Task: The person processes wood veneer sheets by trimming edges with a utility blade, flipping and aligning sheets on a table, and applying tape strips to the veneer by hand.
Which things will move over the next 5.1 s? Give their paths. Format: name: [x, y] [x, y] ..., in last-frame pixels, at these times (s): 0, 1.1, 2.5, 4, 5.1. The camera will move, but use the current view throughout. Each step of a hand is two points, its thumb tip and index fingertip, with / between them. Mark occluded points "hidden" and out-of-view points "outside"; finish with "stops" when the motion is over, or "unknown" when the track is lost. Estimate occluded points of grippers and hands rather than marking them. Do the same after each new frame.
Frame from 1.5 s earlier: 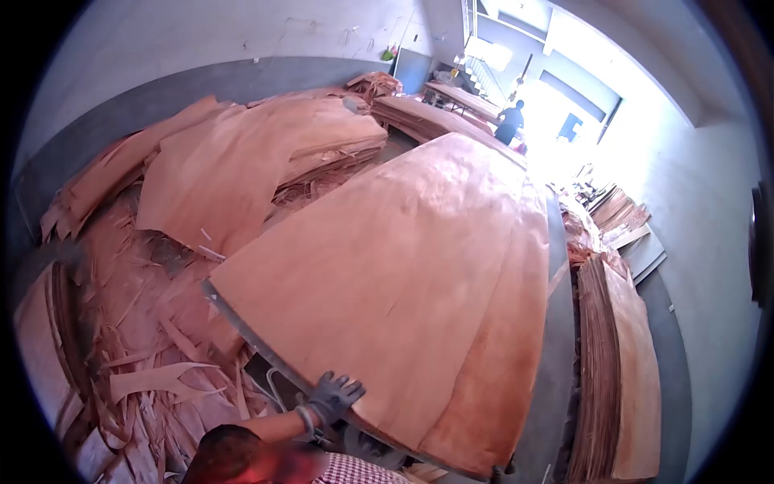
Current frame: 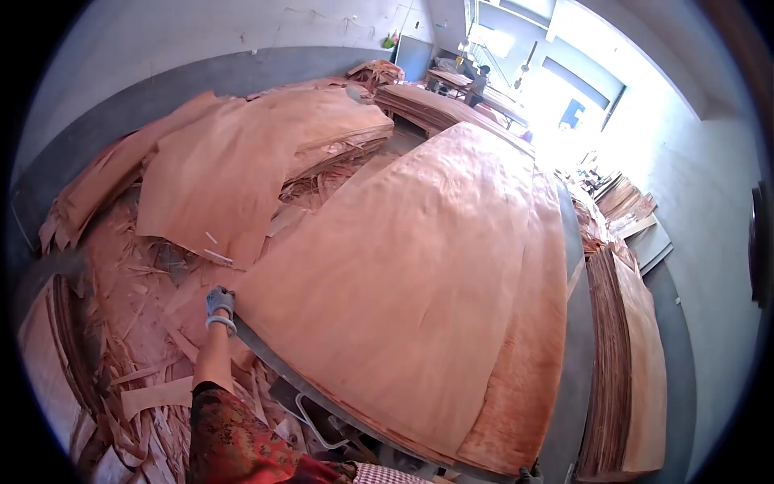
large thin wood veneer sheet: [417, 260] [489, 276] [511, 354] stops
long blue rod with black handle: hidden outside [495, 326] stops
long white tape strip: hidden hidden hidden outside [639, 410]
left hand: [230, 293]/[225, 295] [437, 438]/[446, 419] [440, 438]/[450, 420] [543, 468]/[548, 455] [582, 444]/[580, 438]
right hand: [522, 469]/[535, 460] outside outside outside [645, 399]/[644, 396]

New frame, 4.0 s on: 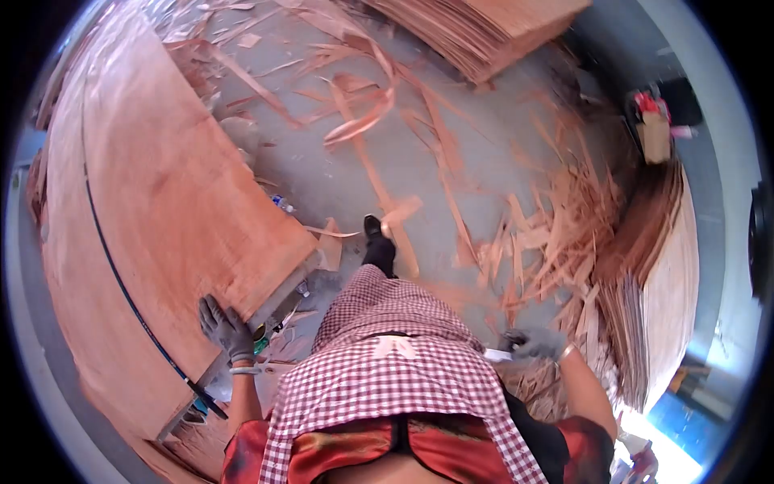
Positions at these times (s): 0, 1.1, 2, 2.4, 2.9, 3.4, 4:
dark utility blade: hidden outside [103, 202] [161, 228] [166, 225] [133, 220] [130, 175]
long white tape strip: [497, 355] outside [116, 174] [176, 189] [171, 189] [148, 170] [151, 149]
left hand: [229, 308]/[209, 297] [223, 218]/[210, 222] [201, 234]/[187, 262] [187, 229]/[175, 255] [169, 230]/[157, 253] [167, 220]/[154, 233] [129, 173]/[118, 182]
right hand: [513, 358]/[506, 350] outside [109, 198]/[114, 208] [168, 221]/[170, 221] [169, 215]/[173, 213] [137, 213]/[142, 212] [135, 171]/[138, 163]

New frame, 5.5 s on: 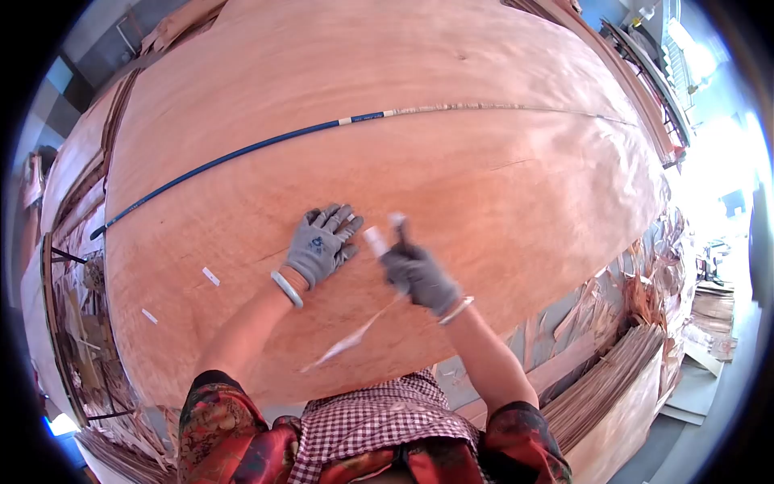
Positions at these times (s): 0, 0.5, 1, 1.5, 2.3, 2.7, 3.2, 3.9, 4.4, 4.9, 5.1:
dark utility blade: [402, 236] [508, 170] [484, 165] [514, 195] [544, 165] [605, 201] [339, 419] [113, 398] [80, 378] [75, 329] [75, 311]
long white tape strip: [377, 315] [515, 240] [504, 235] [519, 241] [547, 221] [583, 239] [324, 423] [126, 418] [93, 398] [88, 361] [79, 322]
left hand: [356, 248]/[361, 221] [479, 225]/[476, 191] [485, 190]/[486, 169] [494, 196]/[499, 175] [534, 177]/[538, 164] [552, 236]/[555, 224] [335, 482]/[332, 470] outside [204, 483]/[211, 483] [99, 395]/[101, 392] [98, 377]/[101, 374]
right hand: [387, 260]/[387, 257] [505, 179]/[503, 181] [481, 178]/[483, 181] [515, 201]/[511, 207] [542, 175]/[544, 181] [599, 211]/[595, 201] [339, 434]/[329, 421] [114, 402]/[114, 401] [78, 379]/[78, 373] [78, 344]/[77, 338] [74, 310]/[74, 307]

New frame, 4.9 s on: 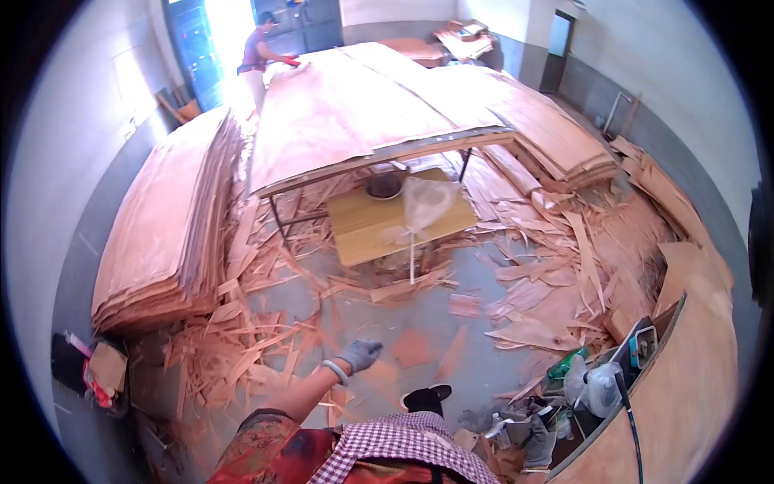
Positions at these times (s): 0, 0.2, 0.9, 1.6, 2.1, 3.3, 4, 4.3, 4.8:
dark utility blade: [555, 409] [565, 388] [615, 363] [664, 316] [651, 336] [654, 358] [580, 410] hidden hidden
long white tape strip: [498, 425] [545, 389] [615, 357] [664, 313] hidden [661, 355] [605, 407] [596, 405] [586, 412]
left hand: [378, 352]/[380, 346] [417, 360]/[417, 356] [472, 296]/[470, 300] [549, 273]/[544, 275] [573, 253]/[568, 255] [657, 345]/[654, 355] [624, 411]/[626, 408] [619, 410]/[619, 410] [605, 423]/[604, 422]
right hand: [534, 418]/[538, 409] [565, 384]/[567, 380] [610, 362]/[612, 361] [664, 318]/[664, 321] [651, 336]/[651, 340] [654, 350]/[651, 354] [586, 400]/[581, 403] [579, 396]/[572, 407] [552, 397]/[545, 411]

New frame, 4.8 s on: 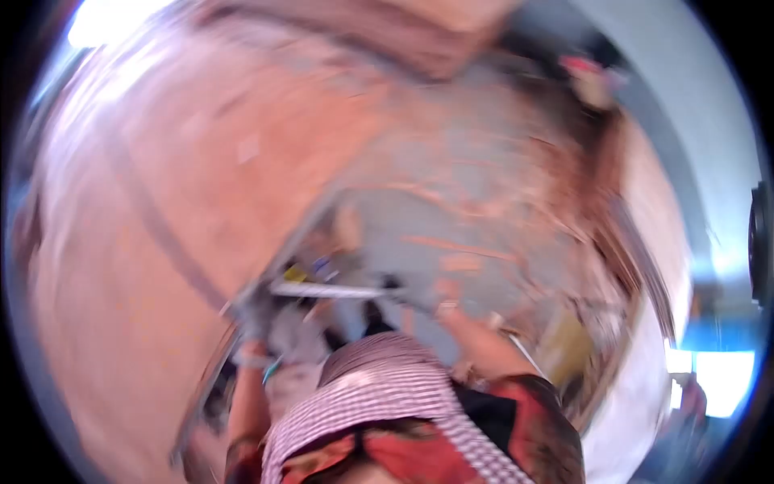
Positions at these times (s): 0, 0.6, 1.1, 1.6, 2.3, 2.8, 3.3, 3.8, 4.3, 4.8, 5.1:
large thin wood veneer sheet: [169, 200] [169, 200] [169, 200] [169, 200] [169, 200] [169, 200] [122, 280] [126, 284] [103, 275] [108, 244] [127, 224]
long blue rod with black handle: [157, 224] [157, 224] [157, 224] [157, 224] [157, 224] [154, 192] [192, 193] [172, 191] [162, 189] [141, 309] [196, 422]
dark utility blade: hidden hidden hidden hidden [313, 323] [237, 296] [349, 308] [348, 316] [339, 321] hidden hidden
left hand: [274, 283]/[275, 285] [271, 270]/[264, 272] [272, 271]/[256, 271] [273, 271]/[257, 270] [257, 356]/[257, 359] [299, 366]/[307, 360] [156, 428]/[159, 431] [160, 449]/[158, 447] [126, 404]/[120, 401] [144, 380]/[141, 376] [144, 384]/[141, 392]
right hand: [404, 290]/[396, 273] [386, 294]/[384, 280] [383, 290]/[380, 275] [393, 297]/[384, 279] [315, 349]/[304, 337] [241, 314]/[226, 297] [333, 319]/[337, 312] [332, 325]/[338, 320] [328, 333]/[339, 334] [341, 377]/[340, 374] [347, 393]/[338, 385]

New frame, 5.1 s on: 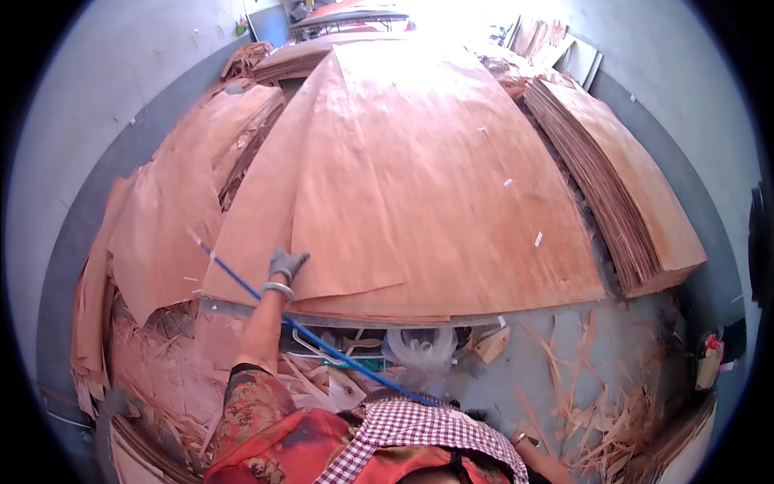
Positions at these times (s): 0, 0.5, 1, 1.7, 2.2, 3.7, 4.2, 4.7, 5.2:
large thin wood veneer sheet: [429, 181] [433, 167] [462, 172] [625, 213] [675, 208] [688, 205] [676, 211] [678, 199] [681, 200]
long blue rod with black handle: [290, 323] [353, 281] [524, 335] [608, 305] [688, 303] [704, 250] [698, 257] [701, 242] [705, 253]
dark utility blade: hidden hidden [541, 292] [667, 279] [707, 277] [709, 232] [707, 233] [705, 234] [709, 241]
left hand: [305, 256]/[286, 254] [331, 185]/[334, 183] [376, 277]/[384, 275] [567, 266]/[572, 270] [658, 255]/[660, 259] [680, 253]/[680, 254] [676, 261]/[670, 265] [661, 266]/[658, 270] [660, 264]/[658, 266]
right hand: [462, 427]/[458, 418] [471, 403]/[468, 393] [531, 297]/[535, 278] [664, 283]/[660, 282] [707, 279]/[701, 279] [708, 234]/[706, 232] [699, 257]/[699, 255] [705, 235]/[704, 231] [709, 242]/[706, 240]

